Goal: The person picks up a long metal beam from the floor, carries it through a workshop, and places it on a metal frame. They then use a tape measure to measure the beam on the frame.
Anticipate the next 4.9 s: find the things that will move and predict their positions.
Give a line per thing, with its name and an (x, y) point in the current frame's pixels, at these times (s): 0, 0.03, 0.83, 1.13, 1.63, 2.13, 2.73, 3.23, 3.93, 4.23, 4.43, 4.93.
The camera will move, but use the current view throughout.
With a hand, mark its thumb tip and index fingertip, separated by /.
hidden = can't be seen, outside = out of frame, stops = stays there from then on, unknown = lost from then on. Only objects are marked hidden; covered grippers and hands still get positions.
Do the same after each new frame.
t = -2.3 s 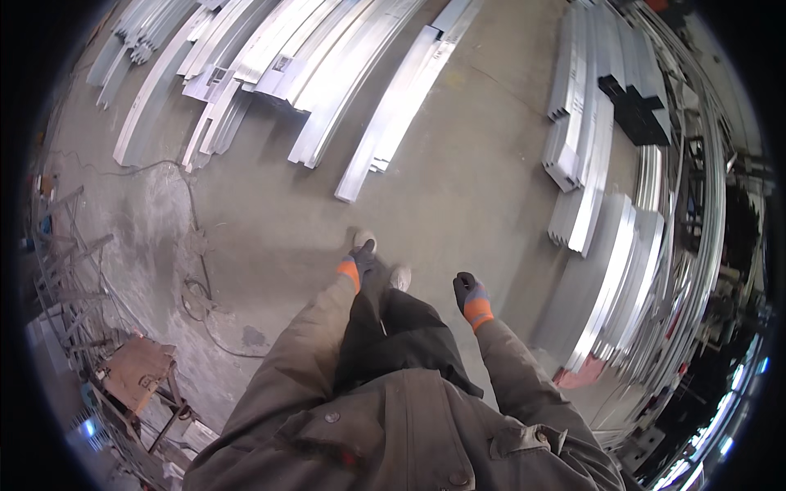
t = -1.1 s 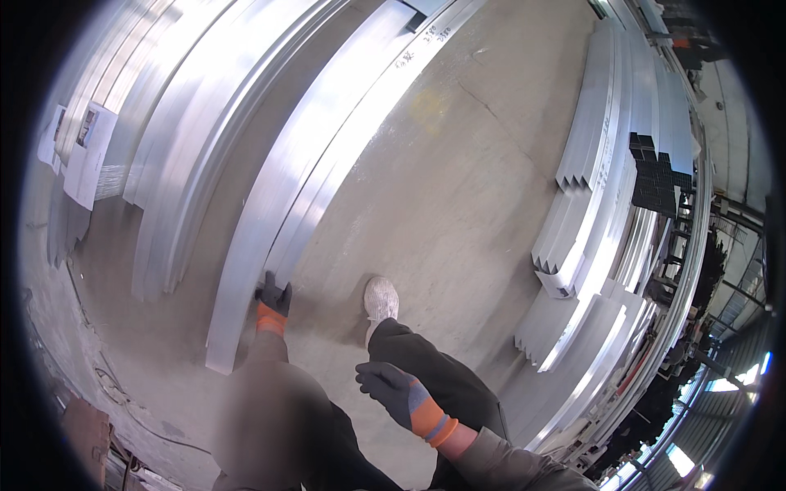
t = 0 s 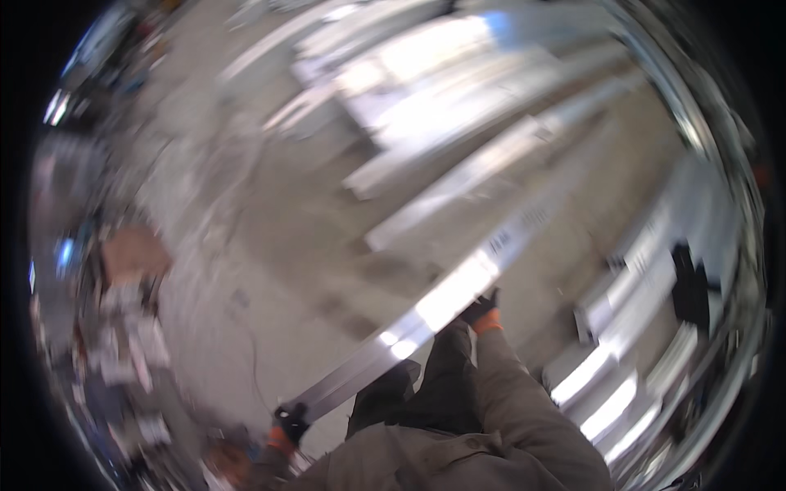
bundle of long aluminium beams: (461, 285) (453, 296) (273, 459) (234, 434) (162, 488) (112, 458) (105, 436) (105, 432) (107, 431) (102, 433) (100, 430) (95, 423)
left hand: (308, 400)/(305, 392) (292, 416)/(290, 408) (240, 444)/(239, 443) (221, 420)/(222, 415) (194, 448)/(196, 440) (157, 448)/(159, 443) (147, 434)/(149, 430) (138, 429)/(140, 427) (136, 437)/(137, 435) (127, 436)/(129, 435) (122, 431)/(124, 429) (113, 422)/(114, 421)
right hand: (505, 281)/(481, 279) (508, 281)/(485, 280) (430, 142)/(388, 151) (167, 174)/(152, 195) (78, 320)/(91, 344) (90, 328)/(95, 345) (76, 357)/(82, 365) (89, 366)/(93, 369) (90, 392)/(93, 395) (91, 396)/(94, 399) (92, 392)/(94, 395) (89, 388)/(91, 390)

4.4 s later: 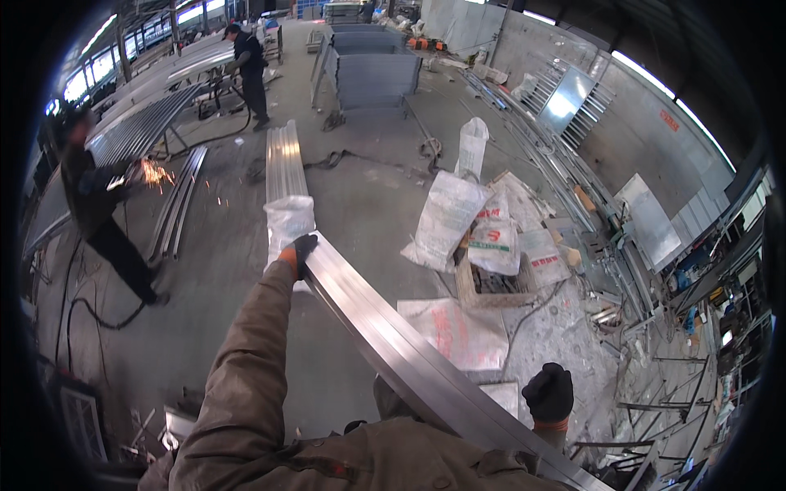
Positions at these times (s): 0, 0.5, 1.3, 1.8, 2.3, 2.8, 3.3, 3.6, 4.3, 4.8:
bundle of long aluminium beams: (420, 366) (405, 227) (375, 112) (353, 82) (326, 63) (314, 55) (301, 49) (301, 46) (301, 40) (304, 33)
left hand: (313, 237)/(317, 241) (339, 135)/(340, 141) (338, 85)/(339, 86) (312, 64)/(313, 67) (296, 53)/(297, 55) (286, 47)/(287, 50) (278, 44)/(279, 46) (280, 42)/(281, 45) (284, 38)/(285, 40) (292, 29)/(293, 31)
right hand: (564, 372)/(548, 367) (519, 207)/(504, 202) (436, 82)/(426, 80) (390, 44)/(383, 45) (356, 30)/(352, 32) (337, 25)/(334, 26) (316, 22)/(313, 23) (313, 22)/(310, 23) (312, 18)/(310, 19) (314, 16)/(312, 17)

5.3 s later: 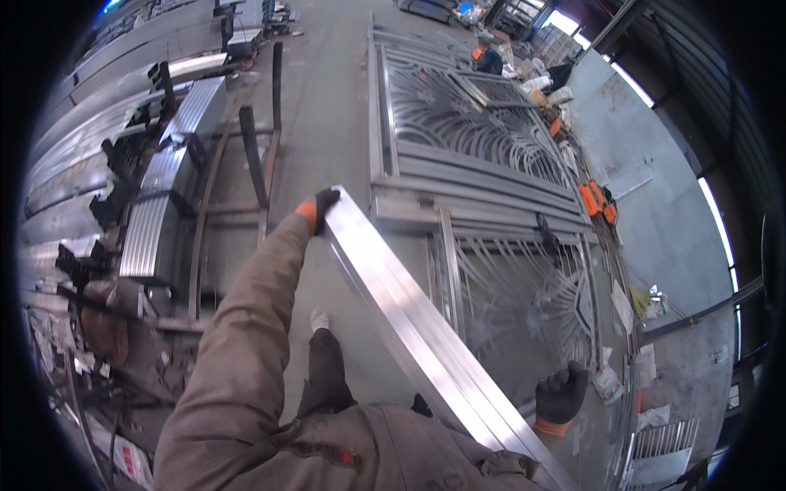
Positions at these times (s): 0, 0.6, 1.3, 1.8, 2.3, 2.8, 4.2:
bundle of long aluminium beams: (427, 338) (381, 155) (357, 70) (353, 40) (347, 21) (347, 6) outside
left hand: (338, 190)/(341, 200) (337, 80)/(337, 88) (323, 29)/(323, 36) (327, 8)/(328, 14) outside/(325, 2) outside outside
right hand: (583, 375)/(571, 366) (488, 138)/(474, 128) (412, 28)/(405, 27) (395, 8)/(389, 6) outside outside outside

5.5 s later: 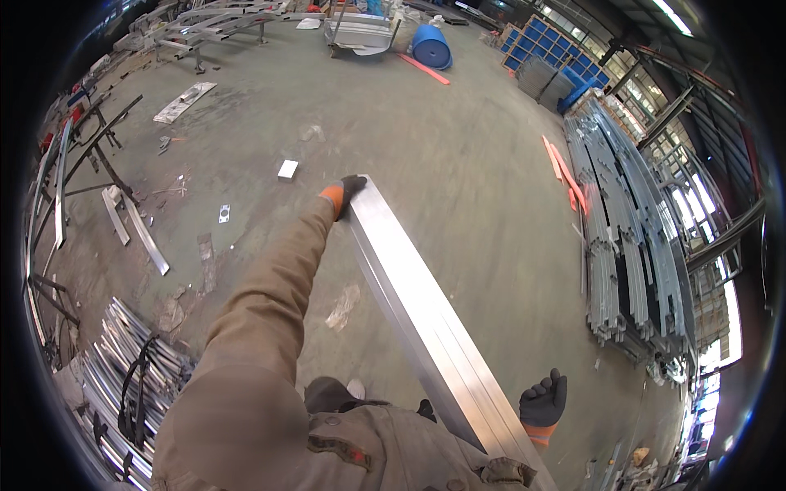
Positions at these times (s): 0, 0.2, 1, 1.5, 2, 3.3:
bundle of long aluminium beams: (445, 338) (430, 262) (392, 104) (377, 69) (364, 43) (332, 13)
left hand: (365, 181)/(367, 185) (351, 131)/(353, 138) (343, 51)/(343, 57) (334, 31)/(334, 37) (332, 15)/(332, 20) outside
right hand: (564, 383)/(556, 372) (552, 292)/(541, 279) (460, 94)/(451, 88) (427, 40)/(419, 37) (404, 22)/(397, 19) outside

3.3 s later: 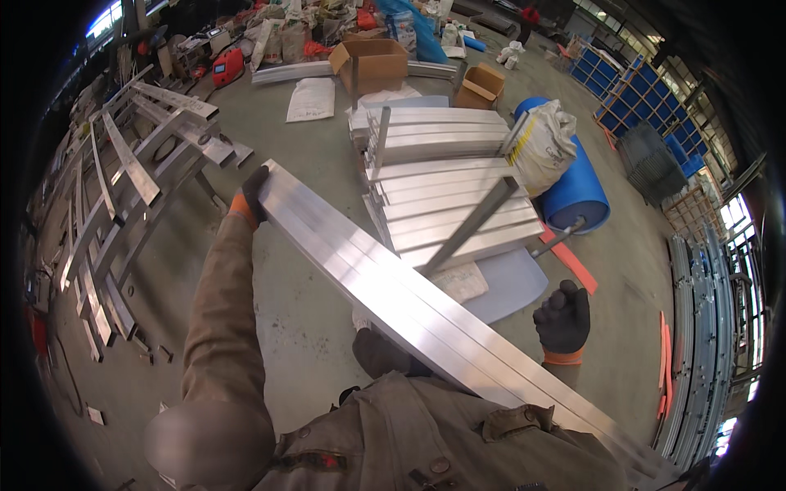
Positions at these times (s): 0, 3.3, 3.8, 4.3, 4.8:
bundle of long aluminium beams: (424, 319) (180, 66) (161, 92) (156, 105) (158, 114)
left hand: (265, 166)/(277, 173) (165, 130)/(171, 134) (164, 131)/(170, 134) (163, 132)/(171, 134) (177, 130)/(186, 132)
right hand: (581, 292)/(563, 282) (154, 76)/(157, 72) (151, 100)/(155, 94) (150, 113)/(149, 111) (163, 119)/(161, 122)

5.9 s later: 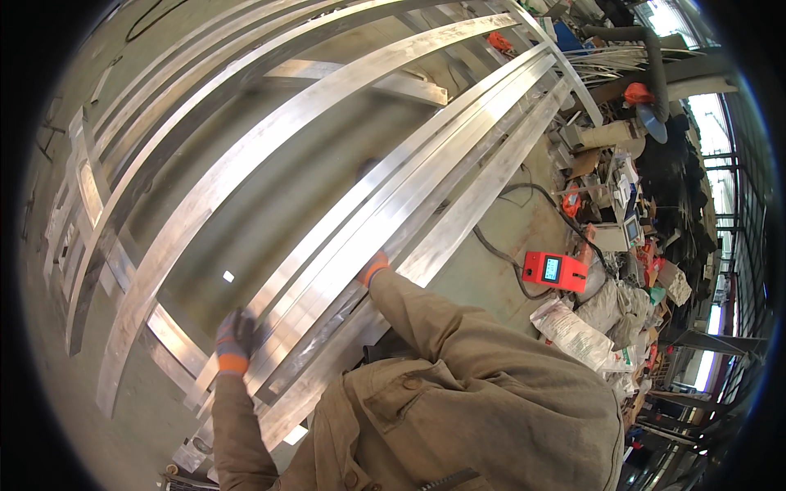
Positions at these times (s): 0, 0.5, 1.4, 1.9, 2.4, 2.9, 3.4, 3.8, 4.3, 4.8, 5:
bundle of long aluminium beams: (375, 221) (415, 177) (435, 141) (376, 194) (362, 198) (383, 181) (413, 150) (416, 156) (422, 165) (418, 167) (413, 166)
left hand: (247, 323)/(236, 310) (292, 291)/(267, 272) (280, 288)/(265, 269) (283, 292)/(264, 270) (276, 280)/(257, 263) (286, 286)/(268, 265) (311, 306)/(284, 281) (319, 311)/(296, 292) (341, 337)/(315, 317) (329, 317)/(317, 301) (318, 310)/(306, 289)
right hand: (350, 256)/(348, 248) (402, 210)/(378, 206) (371, 215)/(369, 224) (361, 214)/(381, 224) (367, 201)/(387, 221) (360, 205)/(384, 226) (359, 200)/(369, 218) (366, 209)/(385, 217) (392, 220)/(413, 230) (403, 227)/(428, 231) (403, 226)/(431, 226)

